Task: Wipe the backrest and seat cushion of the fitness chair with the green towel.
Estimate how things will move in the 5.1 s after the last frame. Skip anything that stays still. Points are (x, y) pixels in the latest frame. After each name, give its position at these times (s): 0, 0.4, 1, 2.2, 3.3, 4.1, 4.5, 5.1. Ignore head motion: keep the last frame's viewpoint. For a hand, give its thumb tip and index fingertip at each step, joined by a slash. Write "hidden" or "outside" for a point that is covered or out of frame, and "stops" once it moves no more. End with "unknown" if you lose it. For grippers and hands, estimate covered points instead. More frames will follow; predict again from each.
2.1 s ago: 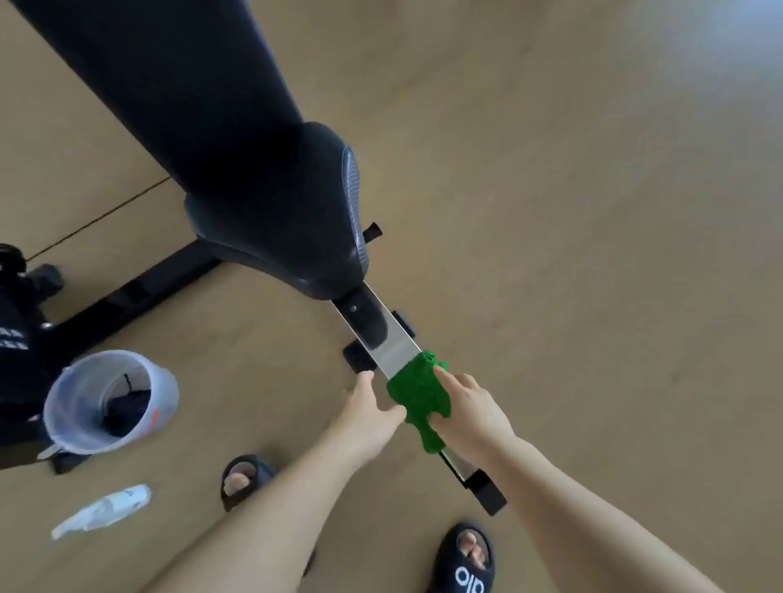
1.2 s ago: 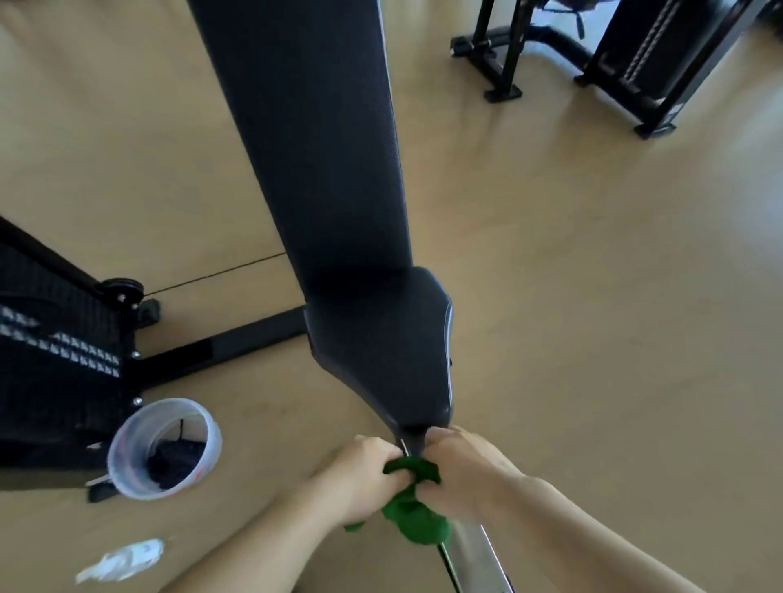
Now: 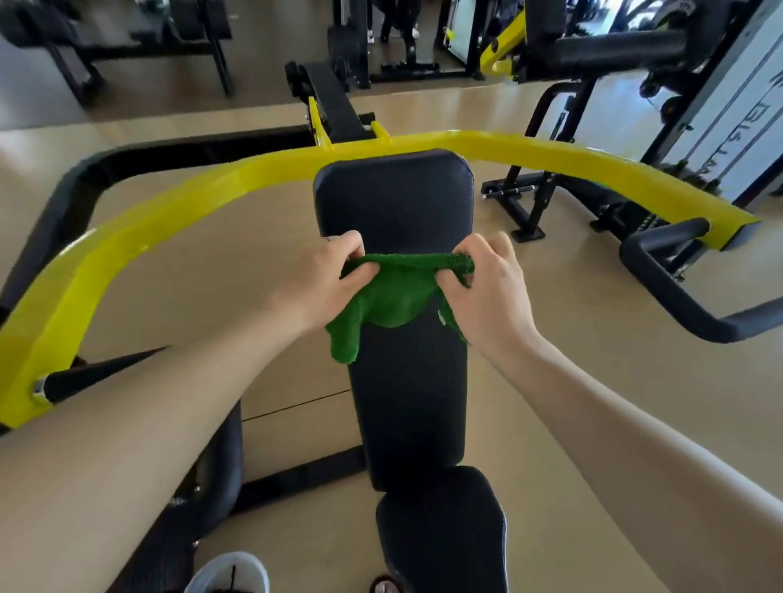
green towel: (394, 293) (376, 191) (403, 197) (420, 196) (432, 216) (423, 177) (430, 196) (388, 198)
left hand: (373, 262)/(352, 272) (348, 145)/(347, 147) (344, 142)/(344, 177) (331, 149)/(344, 171) (332, 148)/(342, 168) (331, 153)/(340, 177) (332, 150)/(342, 169) (315, 155)/(344, 174)
right hand: (444, 266)/(453, 261) (416, 140)/(420, 124) (402, 151)/(402, 143) (430, 139)/(424, 138) (489, 186)/(458, 205) (384, 158)/(388, 149) (456, 140)/(445, 144) (386, 145)/(390, 144)

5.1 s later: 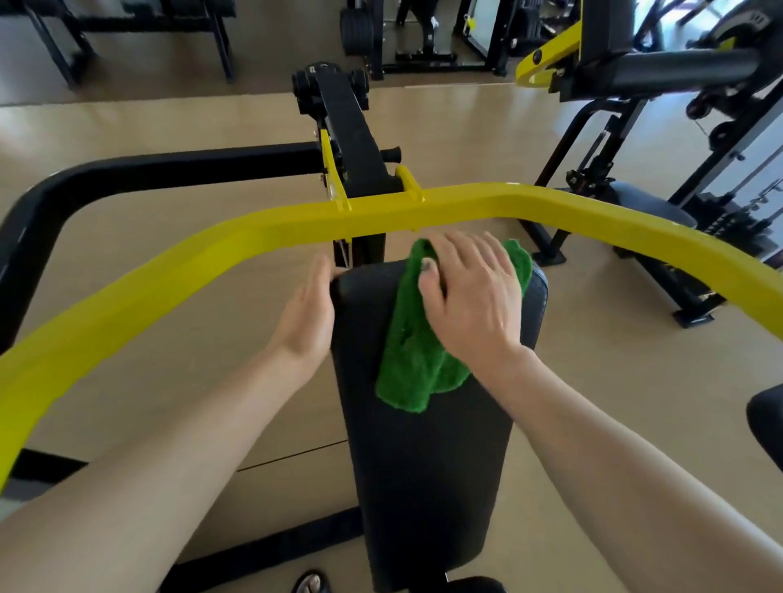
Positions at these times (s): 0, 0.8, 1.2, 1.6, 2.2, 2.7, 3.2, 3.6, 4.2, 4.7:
green towel: (431, 323) (387, 329) (377, 337) (381, 334) (369, 337) (356, 372) (381, 352) (374, 352) (382, 332) (373, 338)
left hand: (329, 256)/(368, 281) (288, 288)/(344, 313) (272, 272)/(333, 292) (274, 249)/(325, 265) (254, 313)/(303, 322) (293, 336)/(309, 330) (348, 284)/(337, 261) (307, 303)/(342, 305) (323, 258)/(354, 264) (315, 292)/(339, 278)
right hand: (434, 255)/(435, 241) (321, 324)/(324, 299) (332, 349)/(310, 316) (324, 338)/(327, 292) (312, 310)/(325, 302) (355, 379)/(314, 353) (419, 237)/(434, 271) (432, 237)/(439, 277) stops

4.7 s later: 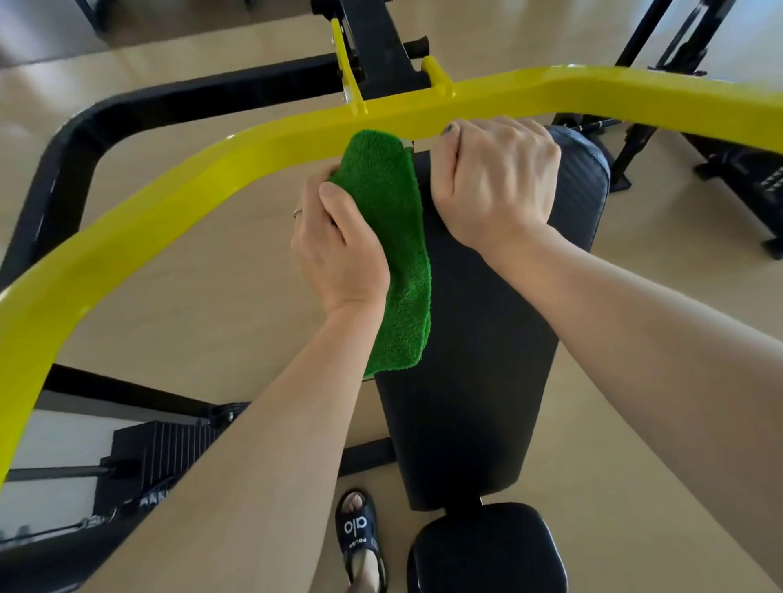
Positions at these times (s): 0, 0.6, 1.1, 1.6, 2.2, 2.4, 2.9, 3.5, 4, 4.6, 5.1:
green towel: (389, 251) (380, 265) (391, 340) (385, 273) (398, 336) (395, 312) (467, 283) (492, 329) (499, 313) (542, 235) (584, 221)
left hand: (317, 195)/(348, 180) (307, 233)/(321, 193) (334, 318)/(341, 288) (313, 208)/(339, 188) (328, 285)/(354, 275) (346, 288)/(356, 278) (350, 187)/(321, 166) (394, 148)/(400, 164) (394, 149)/(396, 154) stops
right hand: (463, 117)/(469, 172) (462, 119)/(467, 172) (462, 123)/(466, 172) (466, 123)/(467, 173) (465, 226)/(463, 214) (429, 343)/(373, 368) (520, 227)/(493, 235) (518, 308)/(504, 302) (514, 297)/(510, 287) (507, 229)/(541, 199) (579, 183)/(586, 174)

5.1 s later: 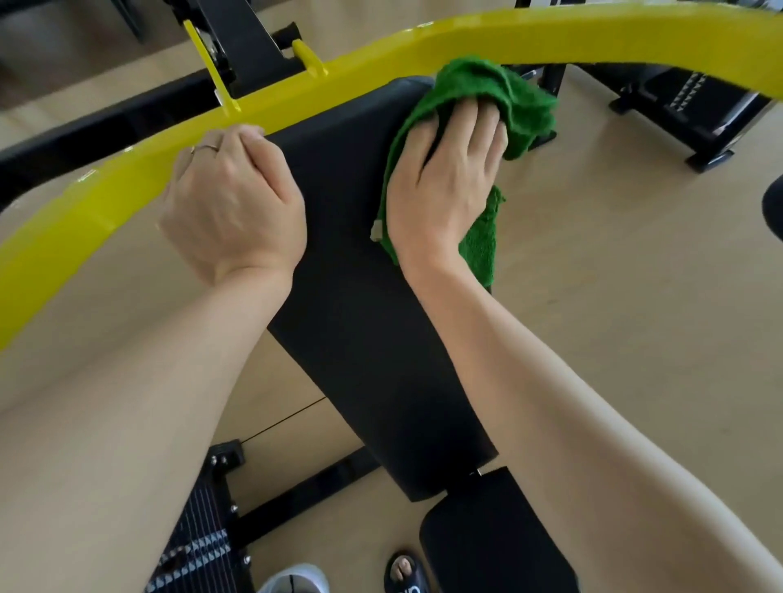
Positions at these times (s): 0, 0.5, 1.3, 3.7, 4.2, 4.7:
green towel: (465, 165) (465, 304) (464, 234) hidden (401, 416) (400, 421)
right hand: (443, 125)/(456, 116) (506, 260)/(475, 273) (496, 188)/(466, 195) unknown

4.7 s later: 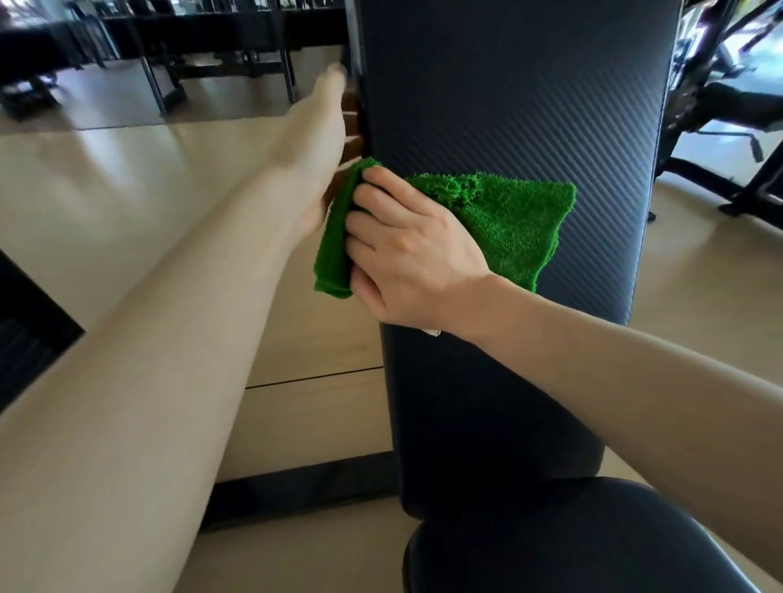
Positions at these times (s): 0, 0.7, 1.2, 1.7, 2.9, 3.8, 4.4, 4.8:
green towel: (447, 230) (435, 155) (447, 257) (458, 342) (530, 295) (547, 358) (562, 347) (572, 324)
left hand: (341, 66)/(388, 106) (296, 218)/(352, 220) unknown
right hand: (353, 246)/(366, 238) (341, 179)/(361, 181) unknown

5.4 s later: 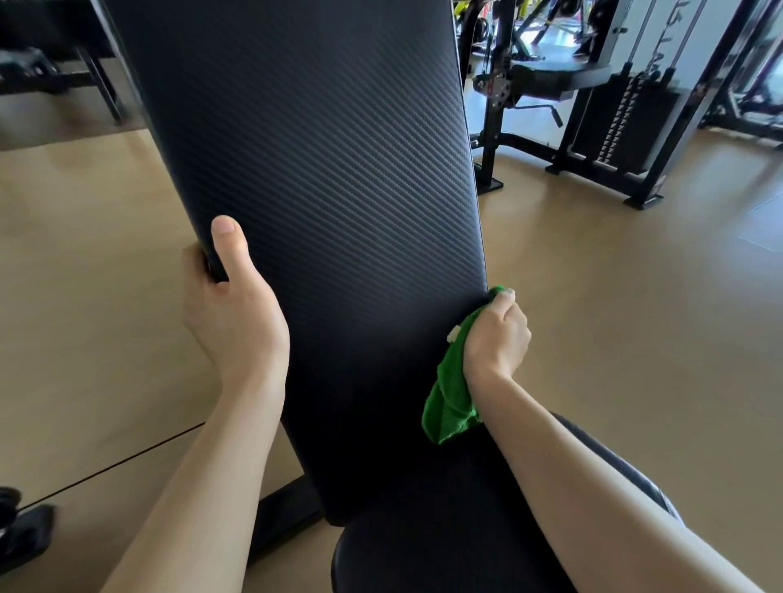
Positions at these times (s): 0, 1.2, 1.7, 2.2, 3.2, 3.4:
green towel: (458, 377) (474, 390) (457, 382) (465, 306) (430, 239) (443, 246)
left hand: (213, 223)/(248, 253) (213, 222)/(245, 254) (213, 222)/(249, 252) (214, 221)/(251, 254) (215, 219)/(247, 235) (216, 225)/(229, 223)
right hand: (517, 297)/(478, 308) (492, 330)/(467, 348) (501, 300)/(469, 299) (483, 239)/(478, 216) (379, 242)/(368, 197) (392, 207)/(381, 168)

